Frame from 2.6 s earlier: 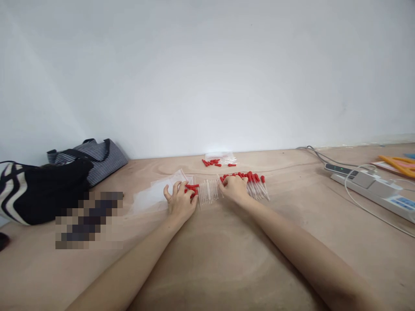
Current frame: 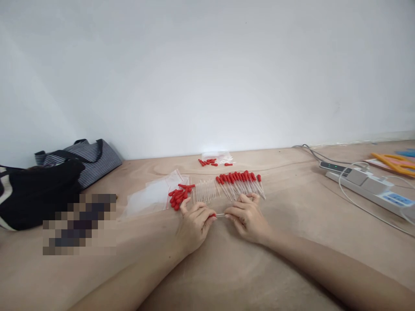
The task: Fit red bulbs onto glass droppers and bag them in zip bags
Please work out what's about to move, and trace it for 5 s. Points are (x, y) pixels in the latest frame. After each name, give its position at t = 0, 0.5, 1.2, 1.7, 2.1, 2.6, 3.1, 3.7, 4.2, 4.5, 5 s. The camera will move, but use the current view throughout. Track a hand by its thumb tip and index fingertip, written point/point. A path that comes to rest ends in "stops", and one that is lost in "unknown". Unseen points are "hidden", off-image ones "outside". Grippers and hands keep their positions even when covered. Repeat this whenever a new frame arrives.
red rubber bulb: (212, 216) (213, 219) (211, 207) (217, 180) stops
clear glass dropper tube: (222, 215) (221, 218) (220, 211) (222, 190) hidden hidden hidden (223, 193) stops
red rubber bulb: hidden hidden hidden hidden hidden hidden hidden hidden (192, 195) (209, 215) (210, 208)
clear glass dropper tube: hidden hidden hidden hidden hidden hidden hidden (236, 189) (221, 194) (230, 194) (222, 208)
left hand: (215, 215)/(216, 218) (217, 218)/(217, 222) (208, 210)/(214, 203) (194, 204)/(194, 194) (193, 204)/(195, 202) (190, 203)/(191, 202) (189, 201)/(186, 196) (186, 195)/(183, 198) (190, 199)/(190, 200) (206, 218)/(210, 214) (211, 209)/(212, 210)
right hand: (228, 215)/(225, 218) (224, 215)/(227, 226) (227, 215)/(228, 218) (226, 185)/(227, 190) (213, 196)/(216, 196) (220, 188)/(222, 193) (217, 188)/(221, 190) (240, 193)/(243, 199) (226, 197)/(228, 205) (239, 198)/(235, 200) (233, 213)/(225, 210)

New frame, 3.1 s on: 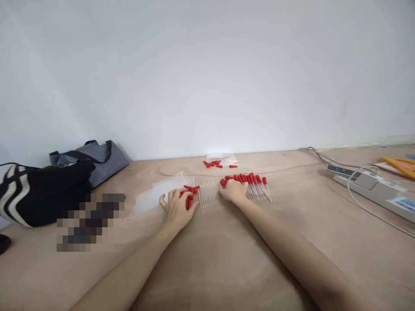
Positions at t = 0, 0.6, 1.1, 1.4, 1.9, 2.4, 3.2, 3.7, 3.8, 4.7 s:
red rubber bulb: hidden hidden (198, 196) (215, 216) (217, 209) (217, 211) (216, 217) (218, 220) (218, 220) (222, 184)
clear glass dropper tube: hidden (242, 191) (226, 195) (235, 195) (228, 209) (228, 212) (228, 216) (228, 219) (228, 218) (231, 191)
left hand: (195, 201)/(192, 197) (192, 196)/(189, 199) (196, 200)/(196, 201) (212, 219)/(216, 215) (217, 210)/(218, 211) (218, 212)/(221, 214) (222, 217)/(222, 220) (224, 220)/(224, 222) (224, 219)/(224, 221) (194, 196)/(194, 190)
right hand: (222, 189)/(226, 191) (246, 195)/(248, 201) (231, 198)/(233, 206) (245, 200)/(240, 202) (239, 215)/(231, 212) (234, 216)/(229, 215) (233, 215)/(232, 220) (230, 215)/(233, 228) (229, 215)/(233, 229) (236, 195)/(237, 202)

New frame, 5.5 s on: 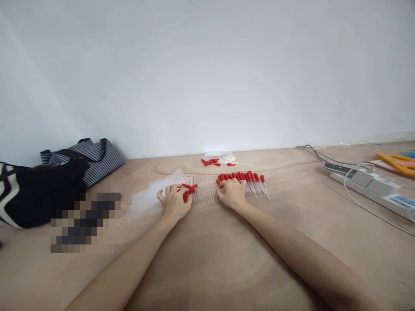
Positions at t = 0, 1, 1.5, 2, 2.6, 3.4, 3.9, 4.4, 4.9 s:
red rubber bulb: hidden hidden (186, 193) (212, 206) (213, 227) (216, 210) (215, 216) (215, 218) (214, 219)
clear glass dropper tube: hidden (224, 201) (229, 215) (228, 215) (235, 202) (228, 209) (226, 215) (225, 217) (224, 218)
left hand: (188, 195)/(190, 192) (187, 195)/(190, 192) (190, 192)/(190, 191) (206, 206)/(210, 207) (207, 223)/(220, 229) (216, 214)/(219, 214) (217, 215)/(218, 219) (218, 217)/(218, 221) (220, 218)/(218, 221)
right hand: (220, 188)/(221, 190) (235, 201)/(237, 204) (241, 215)/(242, 213) (235, 212)/(234, 214) (246, 202)/(241, 202) (236, 211)/(229, 210) (238, 214)/(227, 215) (231, 215)/(230, 220) (227, 215)/(229, 225)

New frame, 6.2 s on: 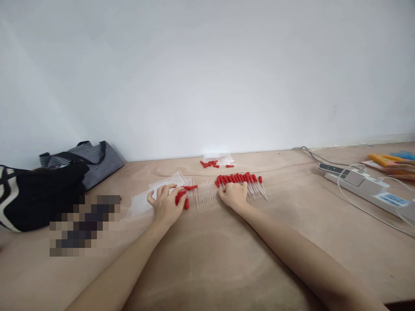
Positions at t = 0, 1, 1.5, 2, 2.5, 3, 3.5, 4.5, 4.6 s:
red rubber bulb: hidden (193, 187) (203, 195) (213, 222) (212, 210) (212, 210) (211, 213) (213, 218) (213, 218)
clear glass dropper tube: hidden hidden (218, 186) (235, 212) (230, 209) (226, 210) (224, 211) (224, 216) (224, 216)
left hand: (183, 194)/(183, 191) (193, 186)/(191, 187) (201, 197)/(201, 197) (213, 223)/(219, 218) (215, 212)/(216, 213) (214, 212)/(216, 213) (215, 213)/(217, 214) (219, 218)/(220, 221) (219, 218)/(220, 221)
right hand: (222, 189)/(227, 195) (215, 190)/(218, 192) (219, 190)/(222, 195) (242, 214)/(243, 215) (238, 208)/(238, 211) (234, 211)/(229, 212) (229, 212)/(225, 213) (227, 213)/(229, 224) (226, 212)/(227, 223)

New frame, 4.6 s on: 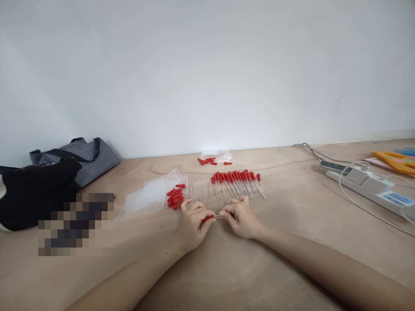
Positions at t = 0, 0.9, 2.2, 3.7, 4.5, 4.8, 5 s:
red rubber bulb: (208, 218) (204, 210) hidden (213, 180) stops
clear glass dropper tube: (219, 216) (218, 212) hidden (217, 193) stops
red rubber bulb: hidden hidden (181, 185) (210, 213) (209, 214) (210, 218) (209, 220)
clear glass dropper tube: hidden hidden hidden (227, 205) (218, 214) (220, 216) (220, 218)
left hand: (214, 218)/(215, 221) (209, 211)/(210, 209) (180, 187)/(181, 186) (211, 216)/(212, 215) (212, 216)/(213, 218) (213, 219)/(214, 222) (214, 220)/(215, 223)
right hand: (221, 212)/(222, 223) (226, 214)/(228, 219) (210, 187)/(212, 186) (233, 204)/(234, 207) (224, 213)/(225, 218) (224, 216)/(224, 219) (224, 216)/(225, 221)

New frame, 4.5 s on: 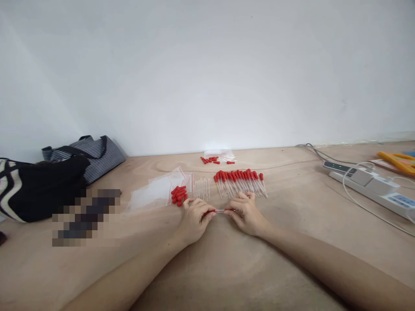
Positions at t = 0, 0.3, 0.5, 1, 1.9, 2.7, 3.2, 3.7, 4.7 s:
red rubber bulb: (212, 211) (213, 215) (212, 216) (210, 218) (210, 214) (213, 179) stops
clear glass dropper tube: (221, 211) (222, 213) (223, 215) (220, 217) (220, 214) (217, 188) hidden hidden (217, 191)
red rubber bulb: hidden hidden hidden hidden hidden hidden hidden (181, 189) (201, 203)
left hand: (215, 213)/(216, 215) (216, 216)/(217, 218) (217, 217)/(218, 220) (217, 217)/(217, 220) (213, 215)/(213, 218) (182, 191)/(184, 189) (177, 192)/(181, 192) (178, 191)/(179, 192) (200, 202)/(199, 200)
right hand: (227, 211)/(227, 215) (227, 213)/(226, 216) (226, 213)/(228, 218) (223, 212)/(225, 223) (226, 214)/(232, 222) (218, 186)/(222, 196) (216, 187)/(219, 191) (208, 187)/(210, 188) (237, 207)/(236, 210)

